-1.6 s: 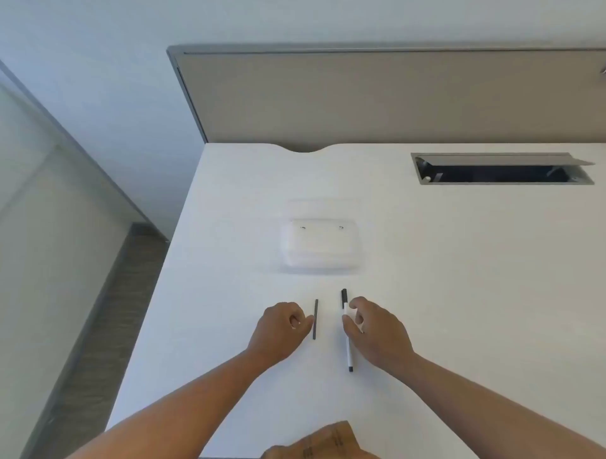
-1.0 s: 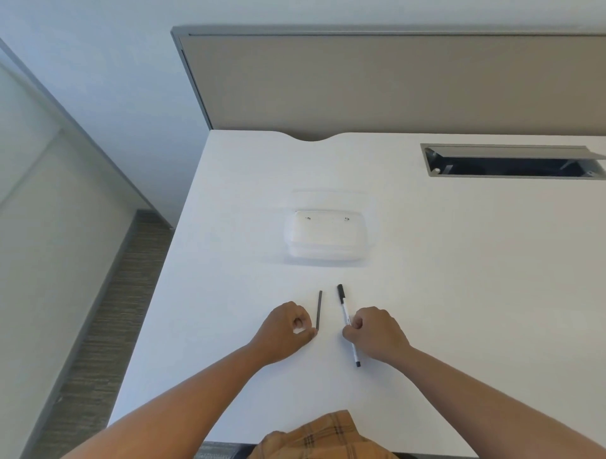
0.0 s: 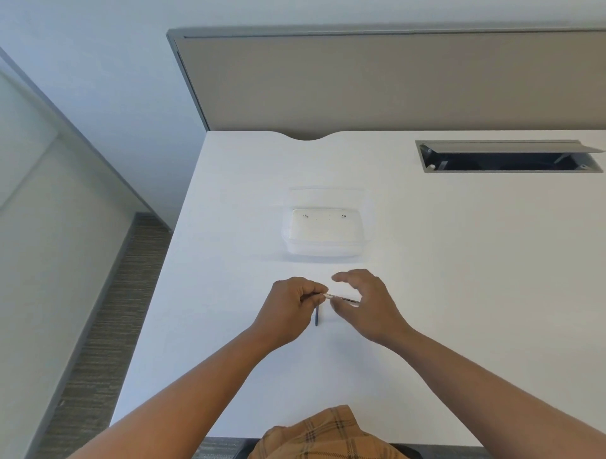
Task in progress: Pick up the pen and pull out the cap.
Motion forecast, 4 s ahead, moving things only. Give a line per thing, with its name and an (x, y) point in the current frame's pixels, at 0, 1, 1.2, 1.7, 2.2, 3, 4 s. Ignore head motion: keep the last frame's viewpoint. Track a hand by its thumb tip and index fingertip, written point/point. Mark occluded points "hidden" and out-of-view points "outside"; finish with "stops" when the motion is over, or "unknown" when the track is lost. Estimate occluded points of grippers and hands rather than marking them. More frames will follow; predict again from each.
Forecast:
white pen with black cap: (352, 301) (361, 314) (359, 318) (360, 318) (364, 322) (366, 323) (366, 317)
left hand: (317, 294)/(324, 288) (315, 305)/(325, 313) (317, 312)/(324, 316) (319, 316)/(305, 328) (325, 317)/(308, 327) (327, 319)/(317, 336) (326, 306)/(324, 316)
right hand: (333, 300)/(331, 287) (330, 306)/(342, 322) (328, 312)/(335, 325) (327, 314)/(336, 323) (331, 317)/(348, 335) (336, 320)/(342, 332) (335, 304)/(342, 322)

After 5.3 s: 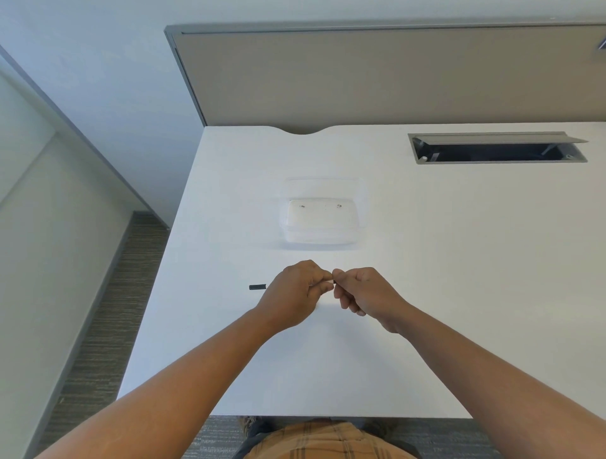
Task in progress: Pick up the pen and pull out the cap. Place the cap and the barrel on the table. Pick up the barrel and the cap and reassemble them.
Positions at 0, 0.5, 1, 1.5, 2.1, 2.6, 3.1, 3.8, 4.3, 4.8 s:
white pen with black cap: (294, 284) (292, 283) (293, 282) (293, 280) (296, 274) (286, 277) (285, 278) (300, 268) (312, 291) (348, 254)
left hand: (326, 282)/(333, 284) (327, 283)/(322, 290) (327, 283)/(325, 289) (328, 282)/(331, 287) (333, 273)/(338, 280) (320, 268)/(322, 275) (318, 267)/(321, 271) (315, 260)/(318, 266) (315, 261)/(321, 254) (327, 269)/(329, 272)
right hand: (333, 272)/(336, 297) (333, 282)/(334, 293) (334, 282)/(334, 291) (335, 278)/(338, 294) (339, 268)/(341, 288) (364, 277)/(361, 281) (360, 288)/(369, 292) (356, 285)/(368, 287) (313, 297)/(316, 265) (342, 252)/(340, 254)

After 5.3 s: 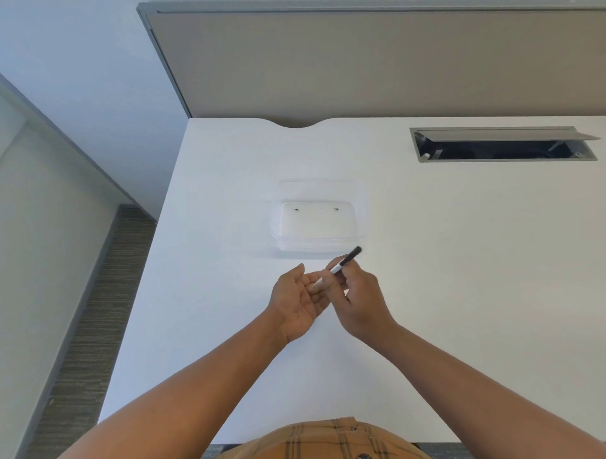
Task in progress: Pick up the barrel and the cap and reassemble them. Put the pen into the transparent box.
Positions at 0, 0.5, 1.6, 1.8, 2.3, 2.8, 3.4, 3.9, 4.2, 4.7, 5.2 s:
white pen with black cap: (334, 271) (338, 270) (328, 275) (320, 269) (290, 258) (285, 276) (281, 284) (277, 286) (272, 287) (267, 294) (279, 291)
thin dark pen refill: hidden hidden hidden hidden hidden (332, 292) (332, 294) (333, 295) (340, 291) (331, 237) (316, 227)
left hand: (305, 270)/(334, 278) (297, 301)/(294, 267) (325, 291)/(331, 291) (322, 288)/(325, 291) (320, 283)/(319, 281) (315, 295)/(314, 285) (306, 292)/(313, 290) (304, 289)/(309, 289) (298, 288)/(304, 289) (283, 289)/(290, 289) (289, 290)/(293, 285)
right hand: (326, 272)/(325, 277) (332, 273)/(335, 281) (325, 273)/(331, 278) (327, 281)/(322, 274) (321, 292)/(318, 287) (326, 290)/(325, 295) (320, 296)/(318, 289) (332, 295)/(329, 298) (338, 290)/(332, 294) (339, 240)/(327, 237) (331, 222)/(317, 230)

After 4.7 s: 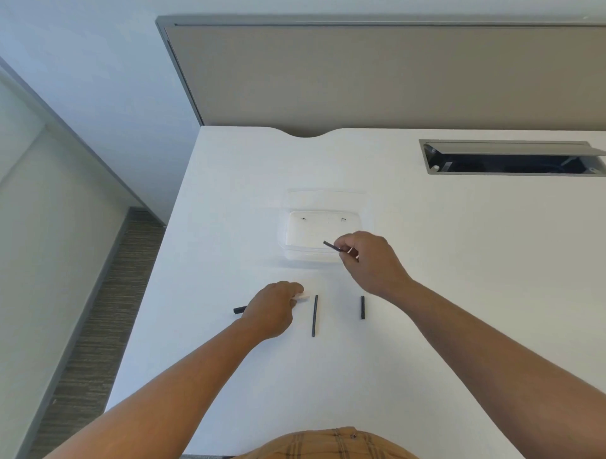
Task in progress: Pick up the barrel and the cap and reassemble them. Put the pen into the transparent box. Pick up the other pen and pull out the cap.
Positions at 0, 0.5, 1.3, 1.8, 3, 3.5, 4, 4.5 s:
white pen with black cap: (272, 304) (284, 301) (283, 301) (280, 304) (273, 331) (283, 326) (284, 331) (288, 329)
thin dark pen refill: (314, 316) (314, 316) (314, 316) (314, 316) (318, 298) (329, 275) (328, 281) (322, 284)
thin dark pen refill: (338, 249) (323, 238) hidden hidden (321, 267) stops
left hand: (288, 300)/(295, 299) (294, 300)/(299, 296) (294, 299)/(299, 297) (291, 301)/(296, 298) (283, 312)/(292, 308) (291, 309)/(302, 308) (295, 311)/(304, 310) (300, 309)/(307, 307)
right hand: (346, 252)/(334, 249) (338, 233)/(324, 240) (332, 235)/(322, 236) (321, 261)/(317, 264) (320, 300)/(324, 305) (328, 282)/(333, 278) (328, 286)/(333, 284) (319, 298)/(317, 289)

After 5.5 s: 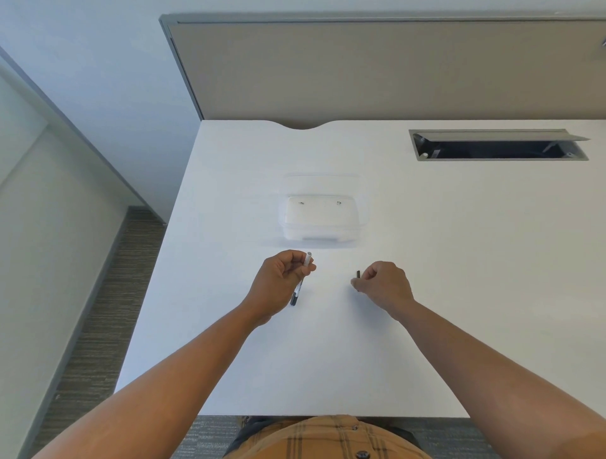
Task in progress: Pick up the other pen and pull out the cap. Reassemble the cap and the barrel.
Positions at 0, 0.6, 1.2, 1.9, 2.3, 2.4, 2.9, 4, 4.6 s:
white pen with black cap: (301, 279) (301, 280) (292, 272) (285, 270) (283, 267) (282, 268) (283, 269) (287, 275) (288, 274)
short black pen end plug: (358, 277) (346, 267) (324, 254) (324, 259) (325, 263) (325, 265) hidden hidden hidden
left hand: (308, 268)/(313, 263) (309, 268)/(313, 261) (305, 261)/(311, 257) (306, 266)/(317, 262) (306, 263)/(316, 265) (306, 264)/(316, 266) (309, 267)/(313, 276) (315, 269)/(318, 281) (316, 271)/(319, 283)
right hand: (357, 283)/(366, 286) (351, 280)/(356, 279) (336, 258)/(331, 255) (327, 260)/(327, 271) (329, 261)/(328, 271) (327, 262)/(327, 274) (325, 268)/(326, 276) (330, 274)/(330, 278) (329, 268)/(334, 289)

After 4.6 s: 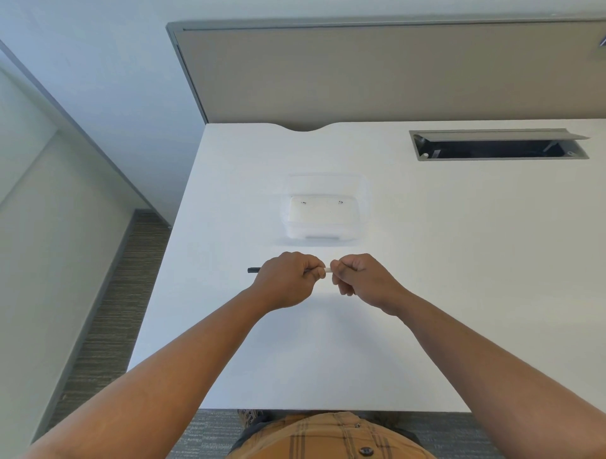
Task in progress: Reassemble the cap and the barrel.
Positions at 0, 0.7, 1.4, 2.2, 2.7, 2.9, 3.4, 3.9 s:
white pen with black cap: (291, 270) (292, 274) (292, 271) (294, 275) (296, 272) (299, 269) (324, 258) (325, 261)
left hand: (318, 267)/(321, 279) (319, 267)/(322, 280) (318, 266)/(321, 280) (323, 267)/(326, 283) (326, 268)/(324, 282) (326, 268)/(328, 264) (284, 258)/(294, 253) (289, 265)/(298, 260)
right hand: (331, 264)/(336, 284) (334, 270)/(334, 276) (337, 266)/(337, 279) (338, 266)/(340, 280) (336, 266)/(337, 282) (338, 269)/(337, 279) (359, 261)/(358, 265) (360, 265)/(355, 263)

